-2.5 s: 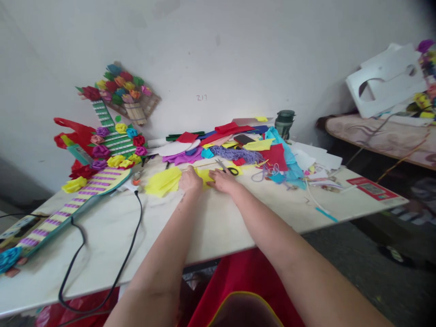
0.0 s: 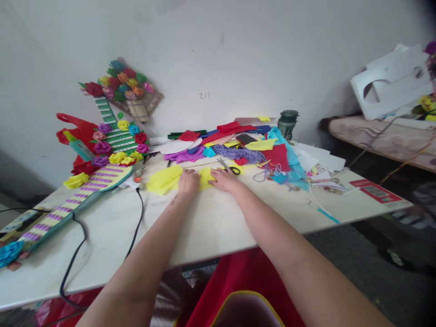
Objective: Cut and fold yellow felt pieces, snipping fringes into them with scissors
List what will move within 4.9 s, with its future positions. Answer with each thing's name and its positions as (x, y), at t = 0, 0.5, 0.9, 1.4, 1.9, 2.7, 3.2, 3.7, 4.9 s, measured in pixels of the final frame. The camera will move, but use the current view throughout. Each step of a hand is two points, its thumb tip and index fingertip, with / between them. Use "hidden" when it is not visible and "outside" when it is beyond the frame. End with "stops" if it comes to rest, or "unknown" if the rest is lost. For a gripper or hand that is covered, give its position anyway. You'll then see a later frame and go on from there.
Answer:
black-handled scissors: (230, 169) (230, 169) (230, 169) (230, 169) (230, 169) (230, 169) (226, 170) (223, 168) (212, 174)
folded yellow felt strip: (205, 177) (205, 177) (205, 177) (205, 177) (205, 178) (206, 177) (211, 176) (211, 175) (199, 159)
left hand: (199, 175)/(199, 178) (197, 172)/(197, 173) (197, 170)/(194, 170) (206, 173)/(195, 173) (208, 174)/(196, 173) (208, 176)/(200, 171) (208, 175)/(198, 170) (208, 174)/(198, 171) (191, 163)/(188, 163)

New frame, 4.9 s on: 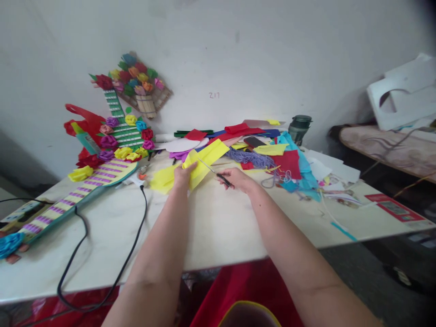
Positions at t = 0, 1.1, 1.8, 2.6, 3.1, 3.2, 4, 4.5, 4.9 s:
black-handled scissors: (219, 176) (227, 171) (226, 171) stops
folded yellow felt strip: (206, 160) (212, 155) (214, 154) (215, 153) (214, 153) (214, 153) (213, 153) (216, 154) (216, 154)
left hand: (198, 163)/(194, 163) (202, 160)/(198, 158) (204, 160)/(201, 158) stops
right hand: (215, 179)/(215, 180) (226, 174)/(229, 179) (223, 172)/(227, 178) (222, 173)/(226, 178) (222, 173)/(226, 177) (222, 173)/(225, 177) (221, 172)/(224, 176) (221, 171)/(226, 176) (221, 172)/(221, 174)

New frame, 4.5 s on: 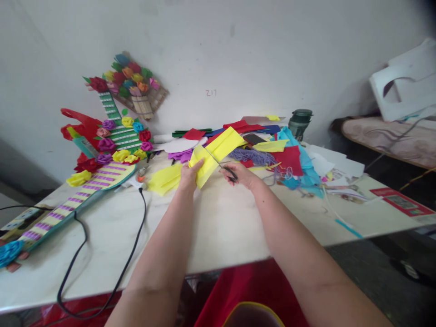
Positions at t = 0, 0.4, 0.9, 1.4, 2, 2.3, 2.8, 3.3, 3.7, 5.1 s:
folded yellow felt strip: (215, 153) (214, 154) (216, 156) (216, 157) (217, 158) (217, 158) (215, 159) (218, 159) (218, 159) (217, 183)
right hand: (219, 170)/(225, 175) (219, 172)/(220, 174) (220, 169)/(221, 172) (219, 169)/(218, 169) (219, 169)/(224, 173) (219, 167)/(226, 174) (219, 169)/(221, 171) (220, 167)/(225, 173) (220, 166)/(223, 172) (224, 165)/(228, 165)

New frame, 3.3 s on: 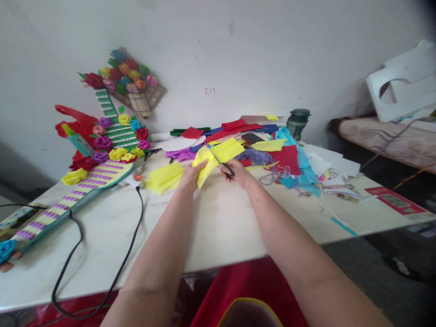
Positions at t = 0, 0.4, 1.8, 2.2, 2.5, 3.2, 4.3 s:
black-handled scissors: (223, 165) (223, 165) (228, 163) (231, 175) (229, 179) stops
folded yellow felt strip: (216, 157) (216, 157) (214, 182) stops
yellow felt square: hidden hidden (204, 165) (210, 172) (212, 172) (215, 164) (207, 166)
left hand: (208, 161)/(207, 161) (208, 161)/(206, 161) (206, 163)/(204, 162) (208, 166)/(207, 166) (210, 166)/(209, 167) (207, 164)/(206, 163) (194, 157)/(195, 159)
right hand: (218, 166)/(223, 172) (218, 165)/(221, 171) (222, 164)/(226, 164) (230, 176)/(231, 171) (227, 160)/(224, 165) (226, 161)/(229, 164) (221, 163)/(221, 160)

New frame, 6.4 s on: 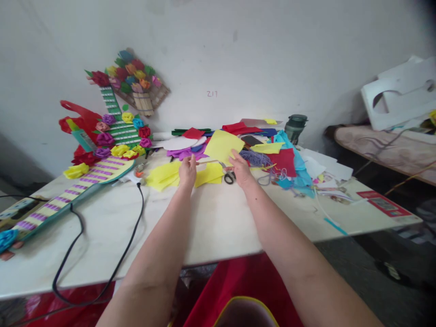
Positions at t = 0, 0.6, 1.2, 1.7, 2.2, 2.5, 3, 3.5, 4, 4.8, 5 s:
folded yellow felt strip: (208, 174) (210, 173) (210, 164) (222, 161) (231, 157) (223, 159) (217, 163) (218, 164) stops
yellow felt square: (224, 147) (237, 154) (242, 155) stops
folded yellow felt piece: hidden hidden (215, 178) (212, 179) (210, 171) (203, 159) (209, 164) hidden hidden hidden hidden
left hand: (195, 157)/(196, 159) (203, 174)/(198, 174) (204, 162)/(195, 165) (208, 172)/(200, 174) (209, 168)/(200, 169) (197, 160)/(189, 160) (206, 162)/(206, 161) (207, 164)/(205, 164) (207, 164)/(206, 163) (210, 162)/(212, 162) (215, 166)/(215, 163)
right hand: (227, 158)/(228, 149) (235, 163)/(245, 154) (227, 155)/(225, 161) (227, 160)/(229, 162) (235, 155)/(236, 157) (227, 158)/(227, 157) (222, 162)/(222, 162) (222, 162)/(224, 163) stops

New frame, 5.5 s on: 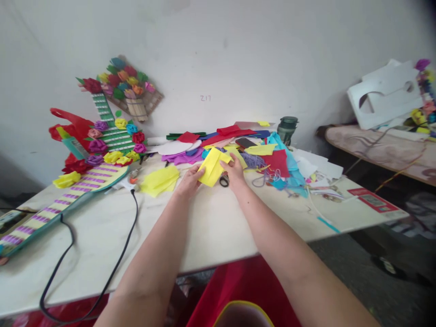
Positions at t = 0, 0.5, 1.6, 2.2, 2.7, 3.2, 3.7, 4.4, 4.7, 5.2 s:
folded yellow felt strip: (213, 167) (214, 167) (208, 166) (212, 168) (220, 164) (203, 154) (200, 154) (206, 156) (210, 160) (212, 171)
left hand: (207, 169)/(207, 166) (206, 171)/(208, 168) (206, 169)/(206, 162) (204, 168)/(204, 165) (206, 171)/(204, 172) (195, 163)/(193, 165) (191, 163)/(191, 163) (197, 165)/(197, 164) (202, 168)/(202, 167) (206, 169)/(207, 171)
right hand: (221, 161)/(228, 153) (220, 159)/(218, 162) (211, 167)/(205, 164) (219, 159)/(216, 161) (229, 158)/(229, 159) (219, 167)/(218, 163) (209, 192)/(210, 193) (225, 162)/(224, 160) (222, 158)/(217, 162) (217, 165)/(219, 168)

